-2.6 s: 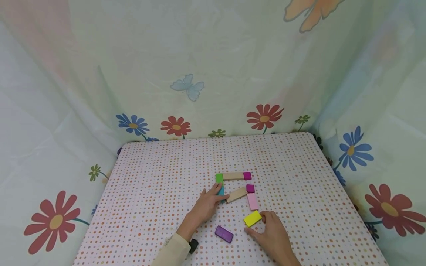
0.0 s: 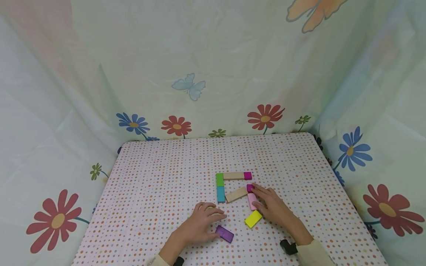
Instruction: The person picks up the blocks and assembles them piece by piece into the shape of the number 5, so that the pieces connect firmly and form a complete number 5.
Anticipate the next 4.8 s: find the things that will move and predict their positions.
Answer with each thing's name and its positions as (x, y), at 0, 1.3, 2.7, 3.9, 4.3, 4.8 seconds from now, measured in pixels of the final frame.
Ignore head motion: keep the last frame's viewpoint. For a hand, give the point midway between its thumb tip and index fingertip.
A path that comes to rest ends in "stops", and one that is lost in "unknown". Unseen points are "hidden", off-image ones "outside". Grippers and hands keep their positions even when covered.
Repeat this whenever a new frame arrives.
purple rectangular block: (225, 234) (233, 231) (239, 229) stops
left hand: (233, 225) (240, 232) (247, 228) (247, 225) (223, 205) (216, 211)

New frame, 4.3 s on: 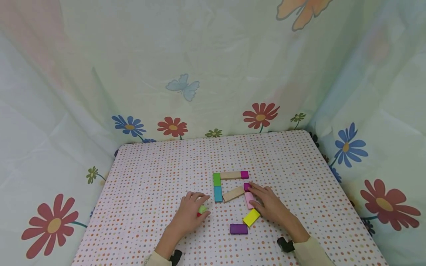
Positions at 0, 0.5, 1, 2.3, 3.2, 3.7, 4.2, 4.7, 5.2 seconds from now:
light green square block: (203, 210) (202, 210) (202, 209) (219, 227) (224, 228) stops
hot pink square block: (195, 216) (195, 216) (195, 216) (195, 216) (195, 216) (195, 216) (195, 216) (202, 214) (214, 220)
left hand: (220, 205) (214, 210) (214, 209) (232, 228) (237, 229) (225, 214) (203, 216) (212, 215) (222, 221)

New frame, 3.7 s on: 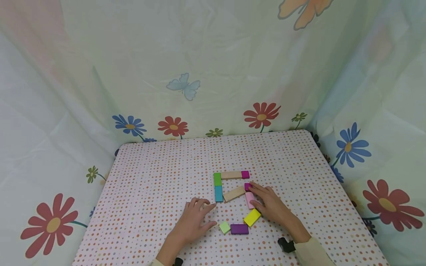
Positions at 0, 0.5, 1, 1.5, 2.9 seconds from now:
hot pink square block: (195, 215) (195, 215) (203, 214) (214, 220) (217, 220)
left hand: (226, 214) (203, 216) (212, 215) (223, 221) (226, 219)

